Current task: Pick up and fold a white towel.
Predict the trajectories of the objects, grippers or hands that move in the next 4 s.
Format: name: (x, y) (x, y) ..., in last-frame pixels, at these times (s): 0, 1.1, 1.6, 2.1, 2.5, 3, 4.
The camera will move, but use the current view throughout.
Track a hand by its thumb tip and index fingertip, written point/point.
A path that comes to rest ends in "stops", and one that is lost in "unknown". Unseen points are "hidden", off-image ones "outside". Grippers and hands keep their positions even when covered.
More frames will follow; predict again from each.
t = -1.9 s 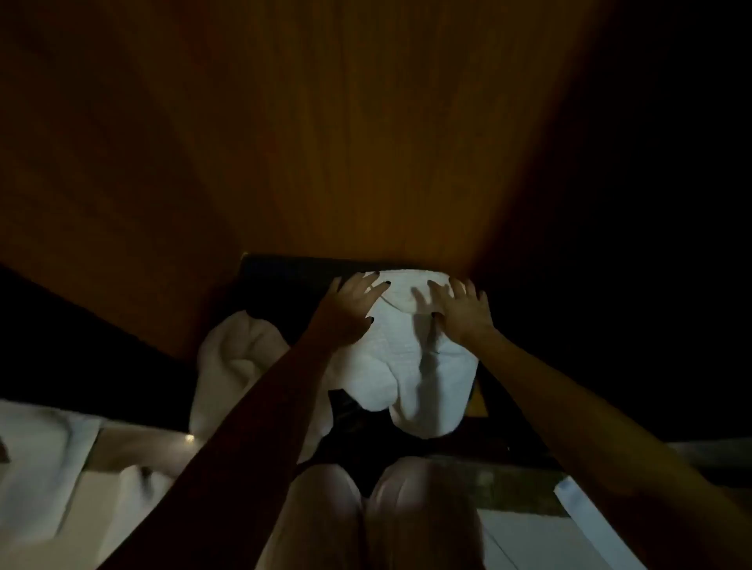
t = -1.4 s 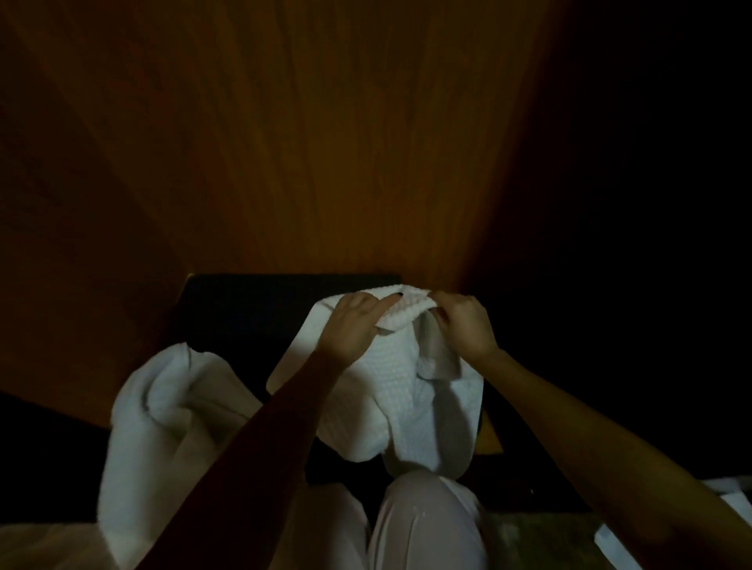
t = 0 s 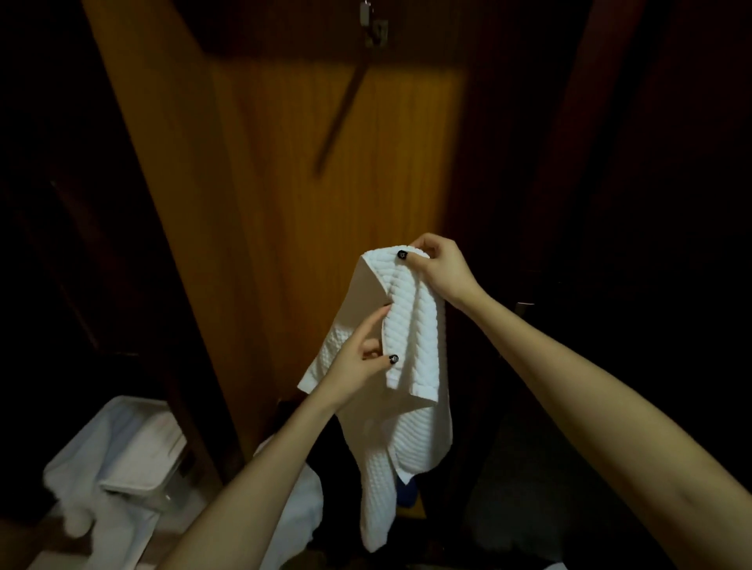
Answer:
white textured towel: (385, 376) (406, 494) (458, 519) (468, 487) (467, 425) (434, 378) (441, 444)
left hand: (396, 358)/(392, 307) (398, 312)/(406, 286) (425, 308)/(436, 306) (477, 245)/(482, 254) (441, 185)/(447, 196) (341, 206)/(348, 215) (424, 258)/(435, 264)
right hand: (400, 251)/(408, 258) (464, 352)/(458, 344) (478, 313)/(463, 309) (511, 347)/(508, 338) (538, 415)/(534, 398) (553, 378)/(566, 389) (470, 274)/(496, 293)

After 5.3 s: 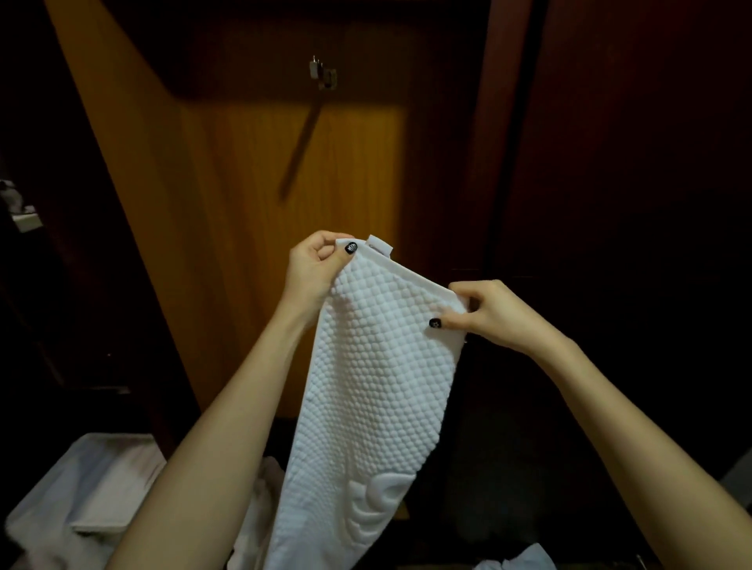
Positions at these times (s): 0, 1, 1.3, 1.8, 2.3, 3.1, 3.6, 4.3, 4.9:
white textured towel: (367, 405) (389, 414) (404, 419) (396, 410) (376, 412) (379, 394) (381, 368) (373, 329) (385, 331)
left hand: (353, 245)/(354, 243) (333, 287)/(326, 287) (357, 286)/(352, 295) (391, 281)/(390, 275) (375, 275)/(385, 269) (372, 255)/(359, 229) (363, 260)/(370, 234) (371, 167)/(380, 135) (351, 282)/(350, 281)
right hand: (430, 318)/(454, 322) (460, 285)/(474, 298) (450, 291)/(443, 278) (407, 274)/(413, 285) (385, 272)/(394, 280) (421, 275)/(441, 270) (387, 221)/(406, 210) (396, 254)/(392, 222) (409, 217)/(407, 185)

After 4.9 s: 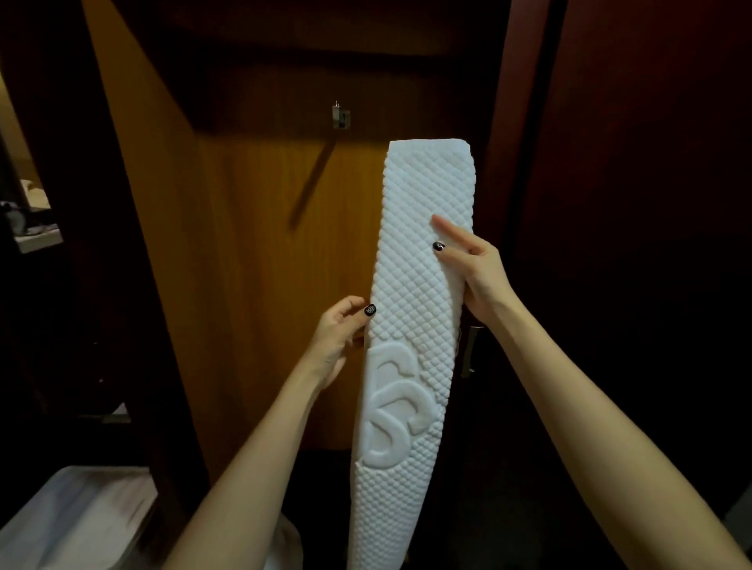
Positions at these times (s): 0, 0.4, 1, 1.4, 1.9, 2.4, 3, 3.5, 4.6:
white textured towel: (410, 358) (424, 367) (430, 384) (409, 431) (443, 403) (458, 388) (457, 371) (416, 359) (461, 362)
left hand: (376, 310)/(375, 309) (396, 347)/(386, 348) (412, 319)/(421, 284) (413, 295)/(414, 277) (435, 338)/(402, 268) (428, 326)/(432, 333) (442, 329)/(444, 318) (409, 303)/(408, 294) (458, 372)/(425, 397)
right hand: (433, 250)/(432, 221) (443, 268)/(440, 240) (463, 242)/(455, 222) (462, 312)/(457, 290) (475, 292)/(471, 272) (499, 257)/(496, 234) (508, 247)/(503, 222) (484, 242)/(491, 221) (500, 253)/(491, 234)

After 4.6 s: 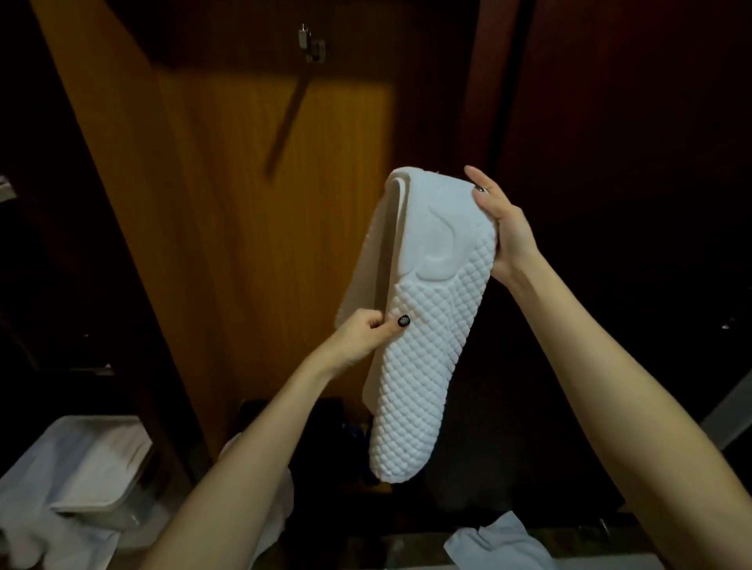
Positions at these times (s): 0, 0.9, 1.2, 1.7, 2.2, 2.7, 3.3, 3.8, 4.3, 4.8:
white textured towel: (425, 306) (409, 292) (402, 252) (343, 104) (305, 21) (315, 19) (311, 122) (327, 119) (319, 121) (317, 116)
left hand: (420, 314)/(389, 340) (374, 337)/(387, 301) (352, 287)/(355, 255) (262, 138)/(260, 120) (224, 32)/(222, 12) (244, 38)/(243, 37) (270, 114)/(269, 103) (302, 135)/(304, 113) (311, 177)/(321, 167) (310, 165)/(305, 148)
right hand: (469, 194)/(462, 174) (484, 205)/(507, 176) (487, 171)/(470, 181) (409, 46)/(437, 30) outside outside/(358, 0) (333, 80)/(331, 46) (346, 144)/(342, 125) (336, 175)/(348, 146) (332, 188)/(345, 151)

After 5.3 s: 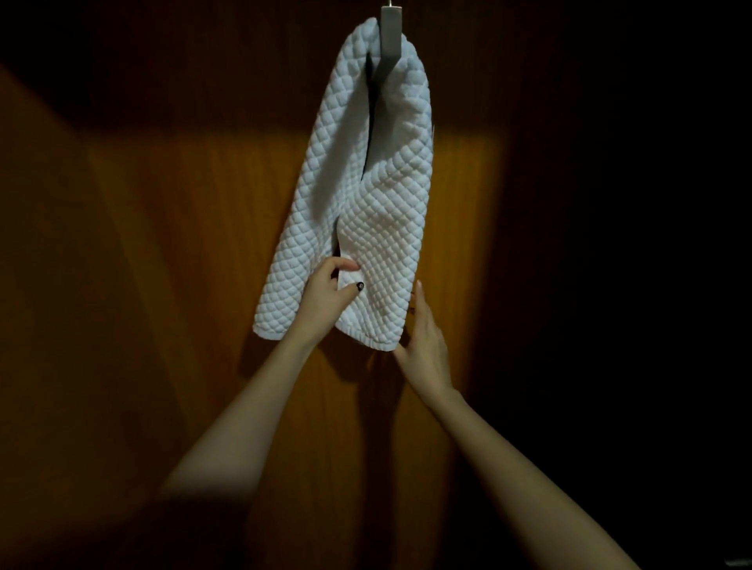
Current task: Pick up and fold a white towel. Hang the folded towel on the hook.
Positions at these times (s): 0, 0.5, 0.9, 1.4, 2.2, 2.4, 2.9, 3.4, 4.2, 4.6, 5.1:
white textured towel: (355, 194) (364, 192) (369, 195) (380, 190) (389, 191) (384, 188) (376, 223) (418, 277) stops
left hand: (360, 284)/(359, 268) (371, 282)/(370, 264) (397, 286)/(401, 272) (412, 287)/(416, 288) (339, 309)/(346, 283) (350, 311)/(358, 281) (348, 387)/(356, 343) outside outside outside outside
right hand: (375, 329)/(419, 278) (411, 322)/(410, 293) (436, 356)/(445, 306) (430, 321)/(441, 293) (437, 308)/(422, 250) (410, 320)/(396, 266) (409, 383)/(401, 327) outside outside outside outside

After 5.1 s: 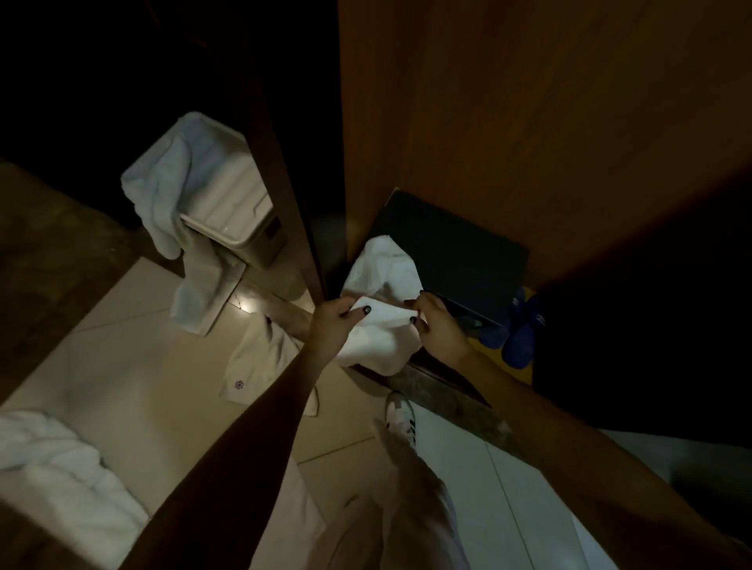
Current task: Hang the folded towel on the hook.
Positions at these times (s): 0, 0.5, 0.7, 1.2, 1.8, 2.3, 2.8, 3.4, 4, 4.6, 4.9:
left hand: (363, 310)/(354, 321) (561, 312)/(544, 315) unknown
right hand: (420, 320)/(413, 313) (575, 446)/(594, 459) outside unknown

